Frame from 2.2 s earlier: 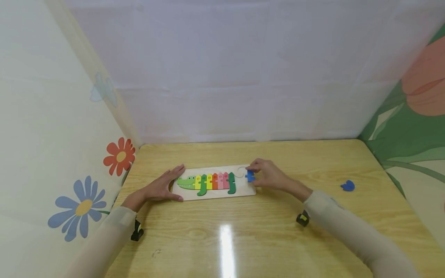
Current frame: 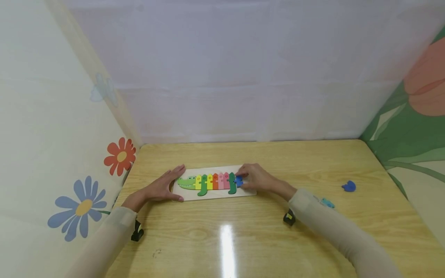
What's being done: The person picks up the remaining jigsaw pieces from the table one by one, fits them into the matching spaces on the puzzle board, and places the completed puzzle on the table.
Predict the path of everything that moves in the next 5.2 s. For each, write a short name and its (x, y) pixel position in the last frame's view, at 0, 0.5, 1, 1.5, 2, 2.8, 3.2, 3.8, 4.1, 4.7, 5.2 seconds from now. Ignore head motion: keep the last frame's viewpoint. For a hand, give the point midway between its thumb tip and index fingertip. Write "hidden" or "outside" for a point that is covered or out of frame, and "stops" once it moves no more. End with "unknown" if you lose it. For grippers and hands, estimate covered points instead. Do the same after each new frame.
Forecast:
right hand: (230, 181) (230, 182) (229, 183) (230, 183) (230, 183) (229, 183) (233, 180) (244, 175) (250, 175) (265, 172) (275, 173)

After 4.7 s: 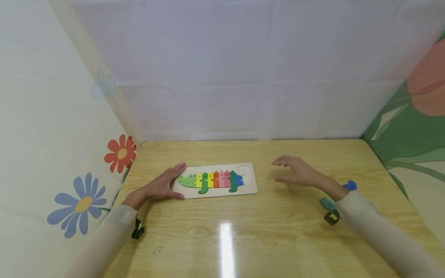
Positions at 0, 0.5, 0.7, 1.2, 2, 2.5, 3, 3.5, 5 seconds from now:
right hand: (266, 171) (277, 172) (281, 173) (290, 175) (304, 186) (311, 193) (316, 200) (317, 203) (317, 197)

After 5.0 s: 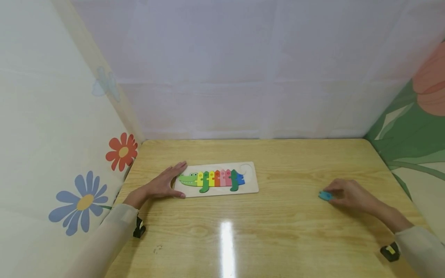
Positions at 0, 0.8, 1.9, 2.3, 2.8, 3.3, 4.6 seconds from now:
turquoise puzzle piece: (325, 196) (320, 189) (306, 179) (301, 176) (297, 175) (292, 173) (276, 172)
right hand: (319, 197) (314, 190) (298, 180) (295, 177) (290, 175) (284, 173) (269, 171)

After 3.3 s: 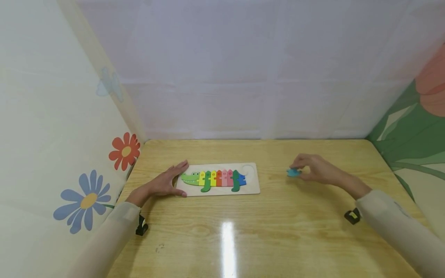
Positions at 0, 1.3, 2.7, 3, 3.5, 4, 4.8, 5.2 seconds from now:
turquoise puzzle piece: (293, 173) (277, 172) (263, 173) (260, 174) (256, 176) (253, 177) (249, 178) (249, 178)
right hand: (286, 173) (271, 171) (256, 173) (252, 175) (248, 177) (246, 178) (243, 178) (241, 178)

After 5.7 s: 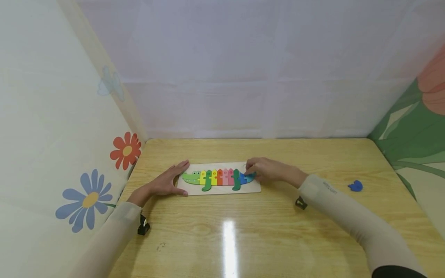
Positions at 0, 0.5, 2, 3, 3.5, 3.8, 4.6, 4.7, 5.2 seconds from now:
right hand: (242, 177) (243, 176) (242, 178) (252, 176) (263, 175) (272, 174) (293, 177) (295, 178) (306, 178)

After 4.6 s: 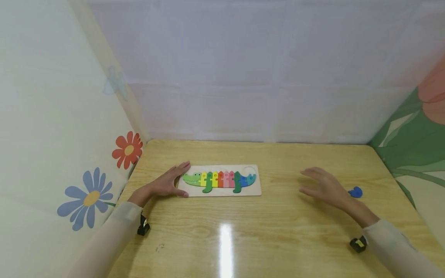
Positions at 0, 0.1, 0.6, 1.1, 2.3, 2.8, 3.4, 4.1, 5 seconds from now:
right hand: (294, 182) (296, 182) (306, 183) (314, 184) (335, 189) (341, 192) stops

